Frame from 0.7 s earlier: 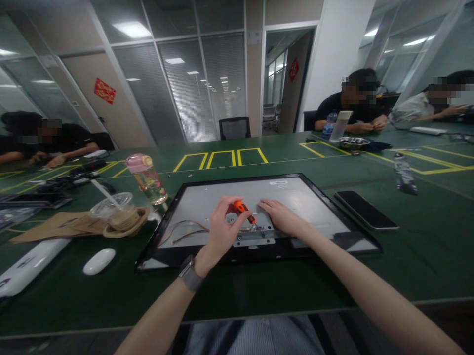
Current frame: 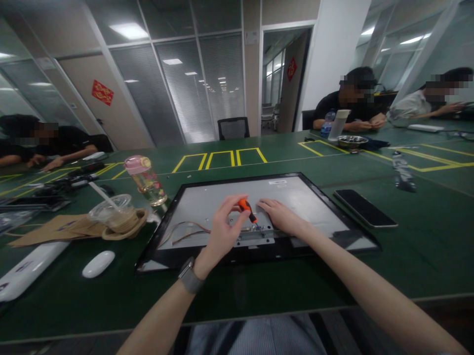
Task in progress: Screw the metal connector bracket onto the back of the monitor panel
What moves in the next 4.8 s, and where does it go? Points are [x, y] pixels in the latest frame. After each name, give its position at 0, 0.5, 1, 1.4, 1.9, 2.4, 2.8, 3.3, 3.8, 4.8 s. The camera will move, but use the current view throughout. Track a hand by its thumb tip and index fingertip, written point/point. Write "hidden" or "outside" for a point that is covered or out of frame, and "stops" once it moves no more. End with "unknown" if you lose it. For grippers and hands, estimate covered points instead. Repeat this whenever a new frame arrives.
left hand: [246, 210]/[247, 197] [243, 207]/[235, 199] [241, 206]/[243, 196] [245, 209]/[248, 196] [243, 208]/[247, 195] [240, 207]/[247, 195] [240, 205]/[245, 193] [243, 207]/[247, 198] [243, 208]/[249, 200] [241, 207]/[248, 193]

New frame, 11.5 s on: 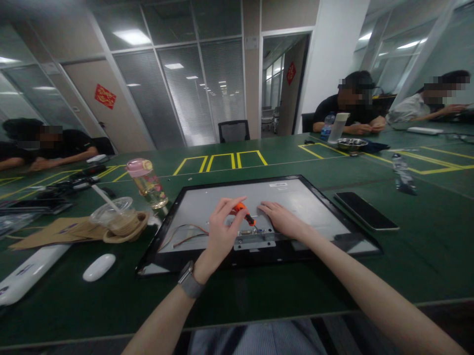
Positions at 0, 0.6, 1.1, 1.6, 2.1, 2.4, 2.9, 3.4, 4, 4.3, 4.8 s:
orange and black screwdriver: [248, 218] [248, 216] [249, 215] [266, 210] [268, 212] [263, 213] [258, 210] [230, 215] stops
left hand: [243, 210]/[246, 198] [244, 211]/[243, 194] [245, 210]/[248, 194] [269, 204]/[280, 193] [268, 209]/[276, 196] [265, 209]/[269, 191] [260, 205]/[261, 189] [233, 208]/[229, 191] [233, 210]/[234, 194] stops

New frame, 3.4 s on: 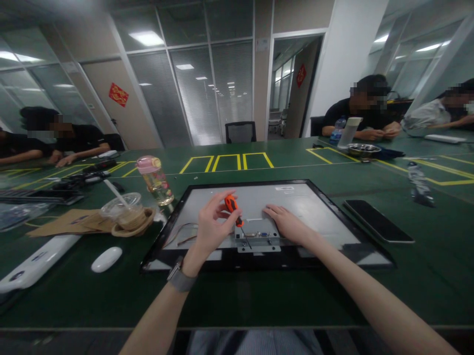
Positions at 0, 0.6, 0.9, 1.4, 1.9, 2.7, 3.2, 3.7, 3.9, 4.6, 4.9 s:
orange and black screwdriver: [237, 217] [235, 219] [235, 219] [234, 219] [235, 219] [210, 200] [209, 215] [202, 220] stops
metal connector bracket: [258, 235] [258, 235] [258, 235] [258, 235] [258, 235] [258, 235] [258, 235] [256, 235] [256, 233] [255, 226] [255, 227]
left hand: [239, 210]/[235, 192] [239, 212]/[240, 195] [239, 211]/[240, 195] [240, 210]/[239, 194] [241, 210]/[239, 193] [217, 197]/[205, 199] [213, 219]/[213, 217] [240, 245]/[240, 223] [239, 242]/[239, 219] [239, 233]/[239, 213] [240, 234]/[240, 214]
right hand: [279, 219]/[263, 210] [279, 219]/[263, 210] [278, 219]/[263, 211] [278, 219]/[263, 210] [278, 219]/[263, 211] [279, 218]/[263, 210] [273, 216]/[266, 216] [276, 242]/[266, 220] [276, 240]/[268, 217] [270, 231]/[264, 212] [270, 231]/[264, 213]

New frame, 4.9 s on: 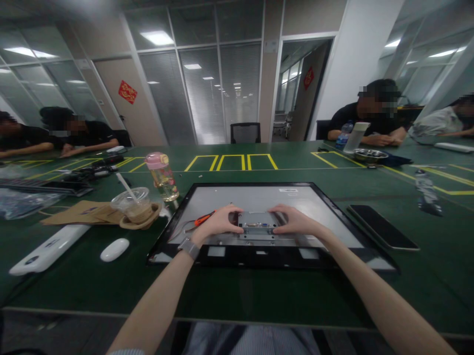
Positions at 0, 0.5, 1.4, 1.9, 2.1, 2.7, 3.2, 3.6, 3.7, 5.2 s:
orange and black screwdriver: [209, 216] [209, 216] [209, 216] [215, 209] [243, 211] [306, 187] [308, 189] [304, 191] [304, 192] [286, 211]
metal connector bracket: [258, 226] [261, 232] stops
left hand: [243, 232]/[244, 213] [242, 241]/[245, 218] [239, 232]/[240, 215] [216, 213]/[214, 215] [242, 213]/[245, 209] [266, 245]/[273, 243] [269, 256]/[274, 246] [266, 252]/[276, 238] [262, 244]/[272, 230] [247, 238]/[262, 219]
right hand: [273, 231]/[268, 213] [281, 240]/[271, 220] [279, 238]/[271, 221] [270, 213]/[262, 211] [260, 220]/[247, 207] [297, 188]/[313, 182] [297, 187]/[312, 183] [295, 189]/[307, 185] [295, 190]/[307, 185] [281, 206]/[289, 191]

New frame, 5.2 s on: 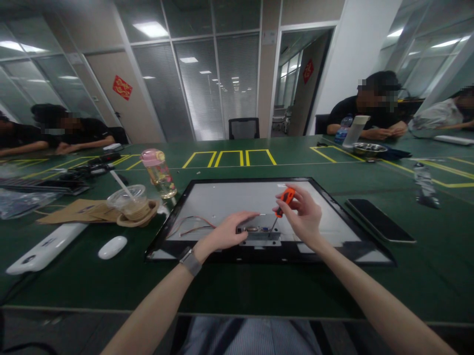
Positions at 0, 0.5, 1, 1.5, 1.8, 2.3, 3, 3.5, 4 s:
left hand: [245, 234]/[259, 215] [246, 234]/[260, 215] [244, 216]/[248, 210] [240, 215]/[244, 211] [244, 218]/[249, 215] [243, 216]/[248, 214] [236, 217]/[246, 215] stops
right hand: [279, 202]/[286, 186] [275, 205]/[281, 190] [282, 201]/[275, 191] [284, 195]/[282, 193] [288, 192]/[280, 187] [288, 192]/[278, 189] [283, 196]/[277, 189] [284, 193]/[277, 181] [283, 195]/[279, 189]

